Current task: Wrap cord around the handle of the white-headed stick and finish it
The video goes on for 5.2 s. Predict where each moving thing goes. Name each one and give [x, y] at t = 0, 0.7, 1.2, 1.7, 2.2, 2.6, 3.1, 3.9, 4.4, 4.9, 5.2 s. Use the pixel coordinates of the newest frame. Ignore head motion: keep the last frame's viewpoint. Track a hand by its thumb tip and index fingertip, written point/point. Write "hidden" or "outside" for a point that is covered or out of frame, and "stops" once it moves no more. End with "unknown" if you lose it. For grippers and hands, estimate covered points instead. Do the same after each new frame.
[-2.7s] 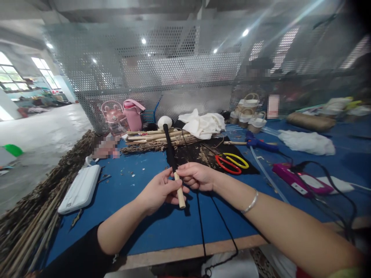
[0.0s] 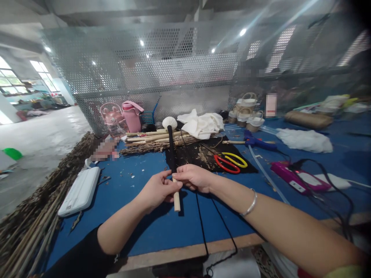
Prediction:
black cord: [201, 219] [202, 219] [201, 219] [201, 217] [203, 217] [206, 219] [207, 217] [211, 217] [215, 217] stops
left hand: [185, 182]/[177, 169] [181, 179]/[176, 170] [183, 180]/[179, 172] [182, 180]/[174, 171] [183, 179]/[172, 166] [186, 185]/[180, 173] [185, 182]/[181, 173] [185, 183]/[177, 171] [183, 181]/[175, 169] [182, 182]/[173, 168] [174, 175]/[174, 165]

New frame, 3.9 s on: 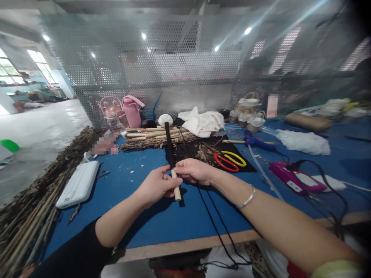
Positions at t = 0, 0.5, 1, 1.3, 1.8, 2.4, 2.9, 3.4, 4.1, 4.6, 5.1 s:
black cord: [209, 212] [213, 213] [215, 213] [214, 214] [215, 214] [215, 211] [210, 198] [212, 200] [216, 211] stops
left hand: [185, 179]/[176, 167] [183, 176]/[175, 165] [181, 177]/[173, 163] [173, 171]/[174, 161] [171, 172]/[179, 165] [184, 176]/[172, 165] [183, 171]/[180, 168] [182, 172]/[174, 166] [183, 175]/[178, 172] [183, 173]/[181, 168] [183, 178]/[182, 173]

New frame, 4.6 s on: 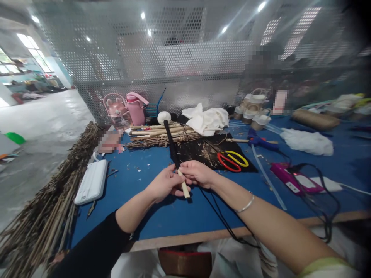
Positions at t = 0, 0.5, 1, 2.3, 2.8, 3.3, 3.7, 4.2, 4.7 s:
left hand: [190, 176]/[187, 170] [190, 180]/[188, 174] [187, 177]/[176, 165] [190, 180]/[180, 167] [190, 179]/[183, 167] [188, 177]/[177, 165] [188, 178]/[177, 165] [186, 175]/[177, 164] [189, 174]/[187, 170]

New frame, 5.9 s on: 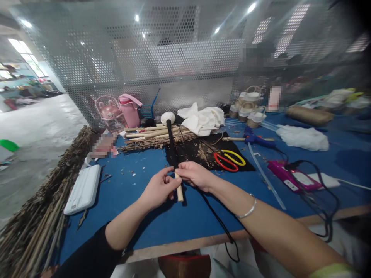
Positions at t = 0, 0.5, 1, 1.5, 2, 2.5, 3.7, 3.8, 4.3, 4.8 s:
black cord: [215, 214] [216, 216] [214, 215] [214, 213] [213, 212] [210, 215] stops
left hand: [182, 177]/[177, 170] [180, 173]/[177, 173] [183, 178]/[174, 166] [183, 180]/[174, 168] [181, 181]/[177, 170] [183, 182]/[183, 175] [182, 181]/[175, 169] [181, 180]/[177, 169] [183, 181]/[174, 169] [183, 181]/[181, 173]

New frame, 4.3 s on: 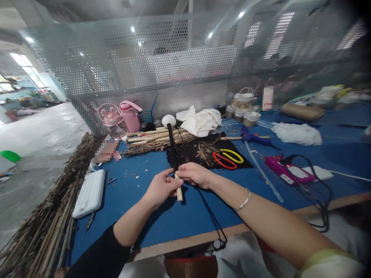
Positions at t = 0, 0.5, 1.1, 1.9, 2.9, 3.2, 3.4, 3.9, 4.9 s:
left hand: [184, 179]/[175, 169] [185, 179]/[182, 173] [185, 179]/[183, 171] [185, 180]/[177, 168] [185, 181]/[177, 169] [184, 180]/[176, 168] [183, 179]/[174, 168] [186, 180]/[181, 173] [184, 177]/[176, 169]

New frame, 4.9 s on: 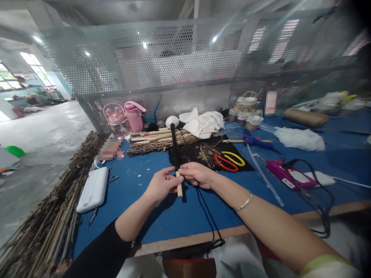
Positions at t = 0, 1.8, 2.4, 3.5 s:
white-headed wooden stick: [176, 156] [169, 161] [168, 160] [167, 156]
black cord: [206, 212] [191, 194] [188, 187] [190, 200]
left hand: [185, 176]/[177, 169] [175, 170]/[173, 177] [172, 171]/[172, 177] [172, 167]/[171, 171]
right hand: [177, 171]/[183, 174] [178, 142]/[179, 140] unknown

